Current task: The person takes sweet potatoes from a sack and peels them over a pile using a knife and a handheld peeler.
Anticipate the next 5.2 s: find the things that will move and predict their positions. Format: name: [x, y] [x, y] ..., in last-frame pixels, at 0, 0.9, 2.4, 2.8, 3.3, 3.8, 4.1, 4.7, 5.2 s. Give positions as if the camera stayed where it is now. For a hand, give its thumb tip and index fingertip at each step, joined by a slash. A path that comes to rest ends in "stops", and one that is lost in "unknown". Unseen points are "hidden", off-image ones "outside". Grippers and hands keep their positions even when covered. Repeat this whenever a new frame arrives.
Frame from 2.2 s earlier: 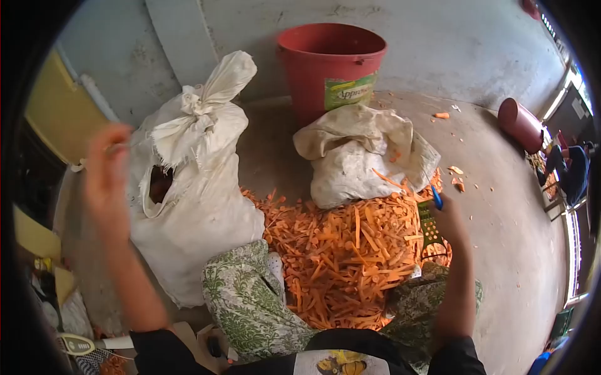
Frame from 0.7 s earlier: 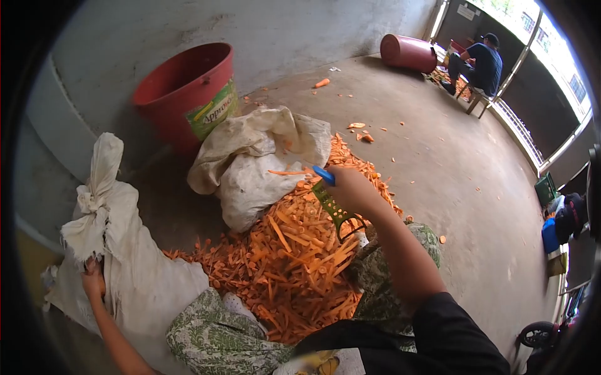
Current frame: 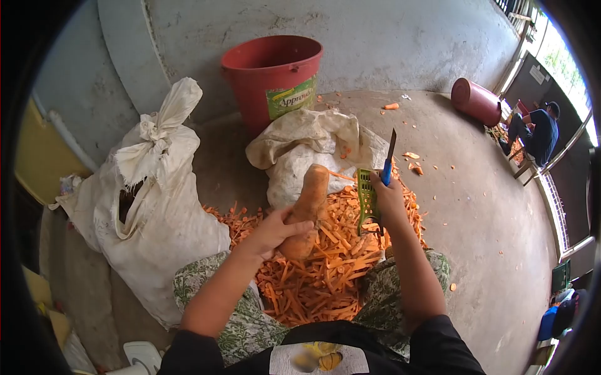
large orange sweet potato: [306, 214] [281, 208] [286, 218] [288, 217] [287, 218] [308, 243] [308, 241] [323, 256] [301, 229]
blue-handled knife: [388, 164] [319, 199] [311, 206] [307, 212] [352, 174] [329, 190] [323, 182] [381, 166] [343, 169]
green grater-style peeler: [367, 200] [327, 227] [325, 232] [327, 239] [338, 198] [308, 220] [309, 216] [363, 176] [319, 202]
left hand: [314, 225]/[313, 210] [270, 199]/[294, 204] [288, 231]/[291, 216] [291, 232]/[291, 217] [281, 208]/[296, 214] [301, 217]/[316, 220] [302, 216]/[315, 219] [318, 238]/[328, 244] [297, 215]/[312, 221]
right hand: [370, 175]/[368, 182] [328, 210]/[336, 208] [328, 215]/[333, 214] [326, 221]/[331, 220] [340, 179]/[344, 185] [316, 191]/[317, 198] [316, 189]/[321, 193] [377, 161]/[377, 169] [325, 180]/[325, 192]

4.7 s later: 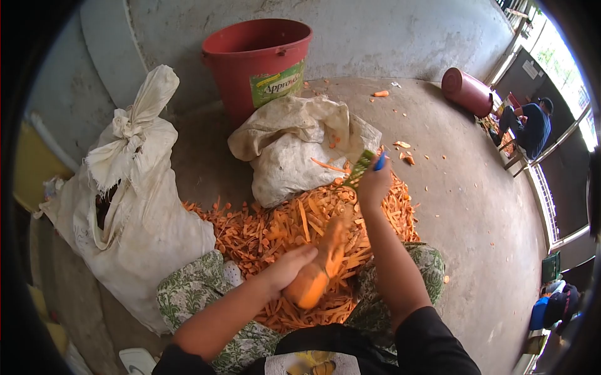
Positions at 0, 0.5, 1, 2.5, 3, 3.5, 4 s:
large orange sweet potato: [317, 266] [291, 234] [299, 247] [309, 255] [292, 231] [297, 249] [308, 250]
blue-handled knife: [380, 160] [338, 165] [316, 178] [361, 165] [358, 163] [334, 179] [360, 164]
green grater-style peeler: [360, 172] [311, 204] [299, 222] [336, 183] [317, 194] [302, 220] [333, 184]
left hand: [311, 246]/[322, 251] [286, 219]/[303, 225] [288, 218]/[303, 219] [301, 234]/[314, 238] [282, 220]/[300, 224] [287, 221]/[310, 223] [295, 232]/[314, 240]
right hand: [375, 156]/[375, 164] [318, 179]/[317, 193] [306, 190]/[314, 199] [350, 163]/[353, 168] [335, 168]/[334, 177] [314, 189]/[316, 201] [347, 163]/[349, 171]

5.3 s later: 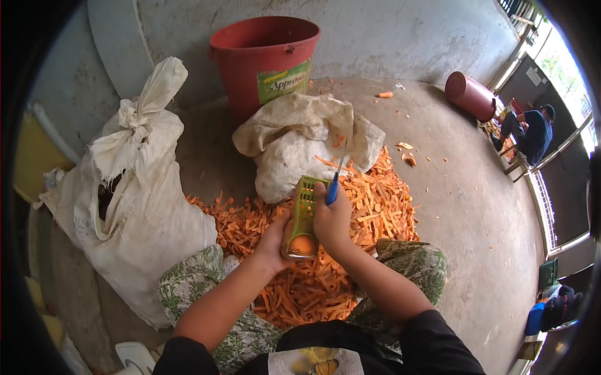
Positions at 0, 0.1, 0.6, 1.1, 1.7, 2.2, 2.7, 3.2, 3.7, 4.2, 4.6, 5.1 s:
large orange sweet potato: [300, 242] [302, 241] [311, 249] [300, 230] [304, 243] [304, 240] [305, 246] [306, 248] [315, 247] [300, 249] [302, 251] [307, 253]
blue-handled knife: [335, 180] [332, 184] [349, 167] [379, 155] [328, 183] [331, 178] [355, 166] [328, 176] [408, 155] [337, 178] [334, 185] [353, 175]
green grater-style peeler: [304, 214] [306, 213] [326, 187] [342, 178] [305, 215] [305, 208] [319, 200] [306, 214] [374, 167] [304, 216] [304, 220] [326, 194]
left hand: [290, 211]/[308, 213] [291, 212]/[308, 214] [300, 231]/[315, 238] [291, 217]/[304, 223] [291, 212]/[307, 213] [287, 212]/[304, 214] [288, 212]/[309, 219] [295, 215]/[313, 219] [304, 230]/[318, 230] [290, 212]/[311, 216] [293, 216]/[312, 219] [300, 223]/[317, 232]
right hand: [316, 184]/[319, 196] [318, 183]/[321, 195] [339, 166]/[341, 174] [361, 156]/[355, 168] [315, 185]/[319, 196] [323, 176]/[324, 186] [333, 171]/[330, 185] [318, 182]/[323, 193] [394, 153]/[387, 163] [312, 187]/[315, 198] [316, 188]/[319, 201] [338, 171]/[340, 183]

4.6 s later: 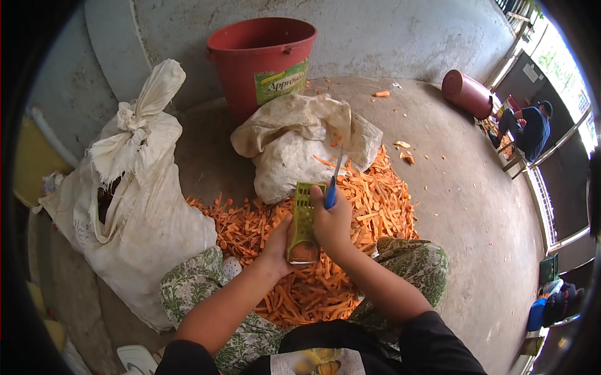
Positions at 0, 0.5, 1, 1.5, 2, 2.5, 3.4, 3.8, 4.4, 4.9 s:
large orange sweet potato: [302, 249] [307, 251] [307, 242] [296, 244] [299, 228] [294, 220] [312, 250] [311, 245] [291, 232] [297, 249]
blue-handled knife: [333, 183] [352, 173] [416, 153] [336, 183] [336, 179] [395, 157] [368, 159] [400, 154] [338, 164] [329, 181]
green grater-style peeler: [304, 218] [325, 193] [379, 164] [302, 219] [310, 210] [354, 178] [339, 180] [370, 160] [307, 200] [298, 216]
left hand: [293, 215]/[312, 218] [300, 222]/[317, 231] [293, 225]/[314, 235] [289, 211]/[310, 216] [286, 206]/[308, 208] [281, 202]/[303, 214] [295, 223]/[317, 233] [294, 222]/[317, 239] [281, 207]/[298, 208] [283, 205]/[304, 209]
right hand: [315, 187]/[318, 199] [337, 169]/[339, 181] [400, 150]/[390, 159] [315, 187]/[316, 199] [321, 180]/[323, 197] [377, 156]/[369, 170] [355, 156]/[352, 170] [392, 146]/[386, 157] [317, 171]/[317, 184] [309, 187]/[309, 196]

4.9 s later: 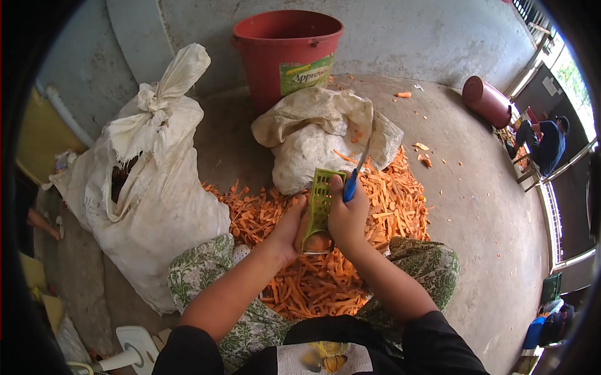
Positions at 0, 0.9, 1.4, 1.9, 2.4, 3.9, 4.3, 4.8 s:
large orange sweet potato: [316, 240] [317, 244] [318, 233] [325, 244] [316, 240] [315, 239] [318, 220] [314, 204]
blue-handled knife: [355, 173] [353, 174] [370, 172] [374, 169] [353, 184] [351, 188] [354, 177] [384, 170]
green grater-style peeler: [321, 206] [328, 201] [338, 192] [347, 185] [324, 207] [323, 209] [327, 203] [343, 192]
left hand: [305, 194]/[325, 200] [316, 203]/[332, 214] [309, 197]/[329, 208] [322, 214]/[335, 224] [313, 200]/[329, 208] [313, 198]/[333, 207] [316, 198]/[332, 203] [303, 187]/[322, 192]
right hand: [335, 177]/[333, 186] [343, 174]/[345, 181] [353, 167]/[351, 176] [364, 165]/[367, 168] [339, 178]/[342, 183] [340, 180]/[341, 183] [341, 174]/[343, 183] [364, 168]/[360, 181]

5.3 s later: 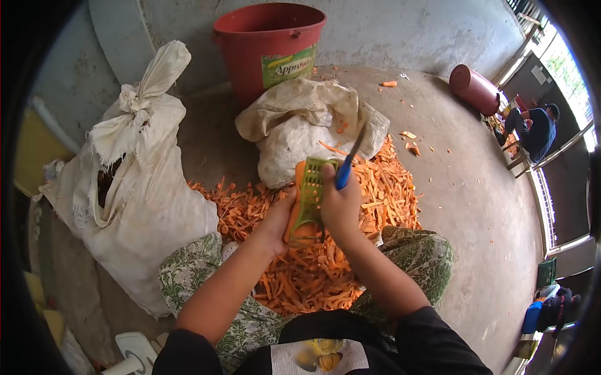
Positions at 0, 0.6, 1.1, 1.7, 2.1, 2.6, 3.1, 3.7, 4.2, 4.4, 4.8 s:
large orange sweet potato: [300, 214] [320, 226] [314, 232] [303, 210] [305, 211] [304, 208] [302, 206] [307, 230] [321, 234] [308, 217] [302, 205]
blue-handled knife: [349, 160] [418, 148] [372, 164] [373, 167] [374, 154] [398, 128] [406, 126] [339, 161] [424, 134] [400, 133] [354, 147]
green grater-style peeler: [312, 196] [382, 157] [342, 180] [330, 189] [336, 190] [366, 166] [379, 157] [311, 202] [385, 148] [357, 160] [323, 187]
left hand: [295, 190]/[313, 196] [316, 210]/[328, 223] [312, 208]/[324, 214] [296, 195]/[314, 202] [298, 194]/[313, 200] [292, 192]/[311, 200] [290, 193]/[311, 201] [299, 198]/[320, 200] [316, 216]/[329, 227] [306, 204]/[317, 209] [296, 191]/[312, 194]
right hand: [325, 165]/[326, 175] [401, 146]/[393, 150] [364, 156]/[363, 165] [351, 165]/[345, 170] [354, 158]/[350, 172] [378, 137]/[372, 144] [388, 131]/[381, 140] [320, 169]/[324, 178] [407, 131]/[400, 140] [377, 136]/[371, 146] [331, 156]/[329, 169]

